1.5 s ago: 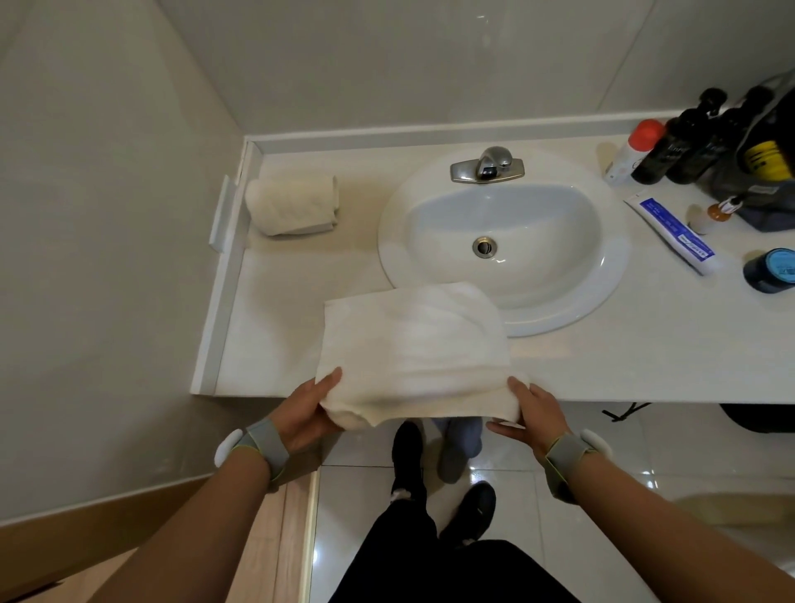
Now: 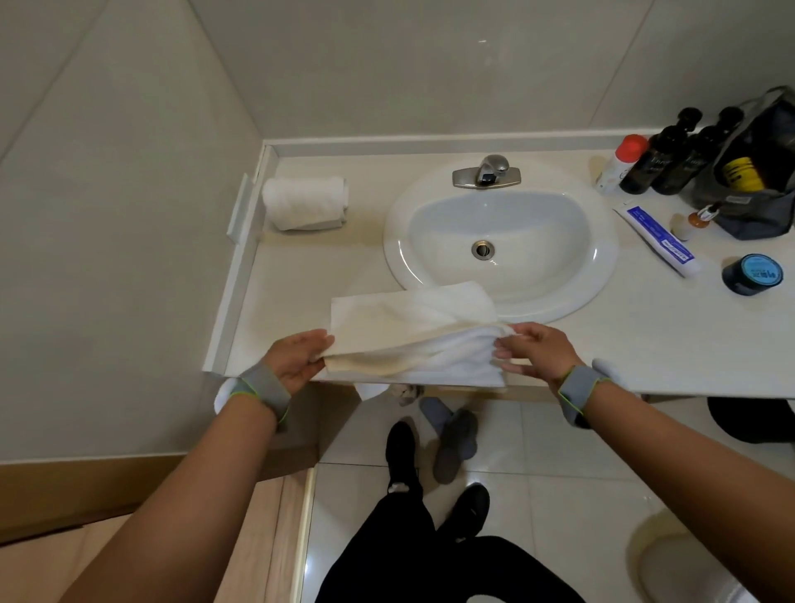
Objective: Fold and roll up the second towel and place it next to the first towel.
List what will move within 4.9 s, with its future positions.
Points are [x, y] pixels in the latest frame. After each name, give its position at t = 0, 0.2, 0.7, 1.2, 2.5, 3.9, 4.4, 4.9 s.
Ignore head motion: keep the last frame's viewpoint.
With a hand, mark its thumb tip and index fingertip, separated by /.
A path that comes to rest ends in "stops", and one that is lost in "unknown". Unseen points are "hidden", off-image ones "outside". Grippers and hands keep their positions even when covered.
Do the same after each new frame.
white towel: [416, 338] [413, 328] [412, 317] [410, 323] [404, 314] [365, 306] [361, 305] [358, 300]
left hand: [333, 340]/[331, 333] [337, 309]/[337, 304] [340, 292]/[331, 269] [360, 287]/[352, 273] [324, 314]/[319, 301] [338, 368]/[328, 347] [339, 388]/[340, 363] [327, 330]/[322, 352]
right hand: [500, 342]/[502, 334] [495, 304]/[501, 306] [486, 280]/[490, 272] [446, 305]/[453, 291] [465, 314]/[474, 299] [390, 414]/[384, 372] [394, 368]/[391, 360] [374, 353]/[378, 318]

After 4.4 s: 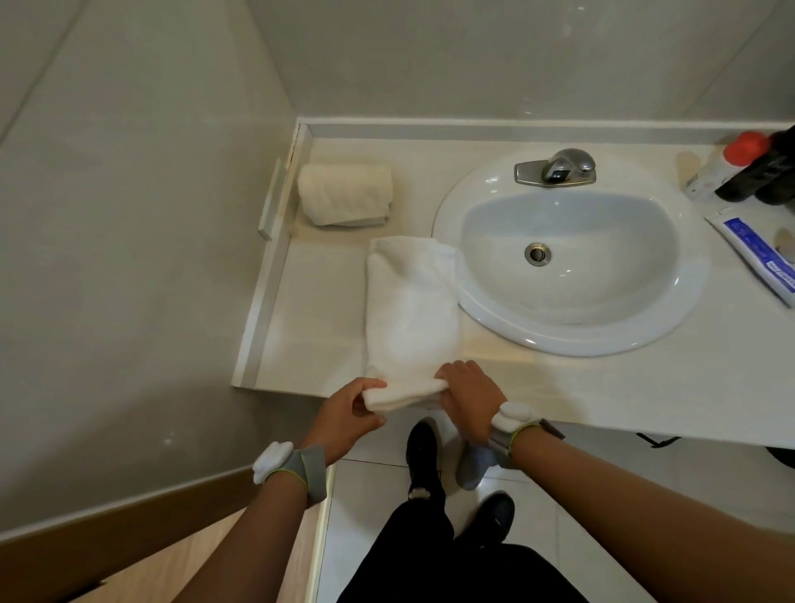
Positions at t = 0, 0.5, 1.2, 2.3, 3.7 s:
white towel: [411, 323] [408, 318] [408, 311] [409, 288] [345, 248]
left hand: [385, 420]/[386, 390] [371, 348]/[365, 374] [386, 359]/[390, 324] [381, 286]/[372, 290] [314, 250]/[312, 256]
right hand: [446, 397]/[442, 387] [427, 383]/[432, 341] [424, 339]/[422, 334] [437, 277]/[456, 286] [372, 248]/[384, 244]

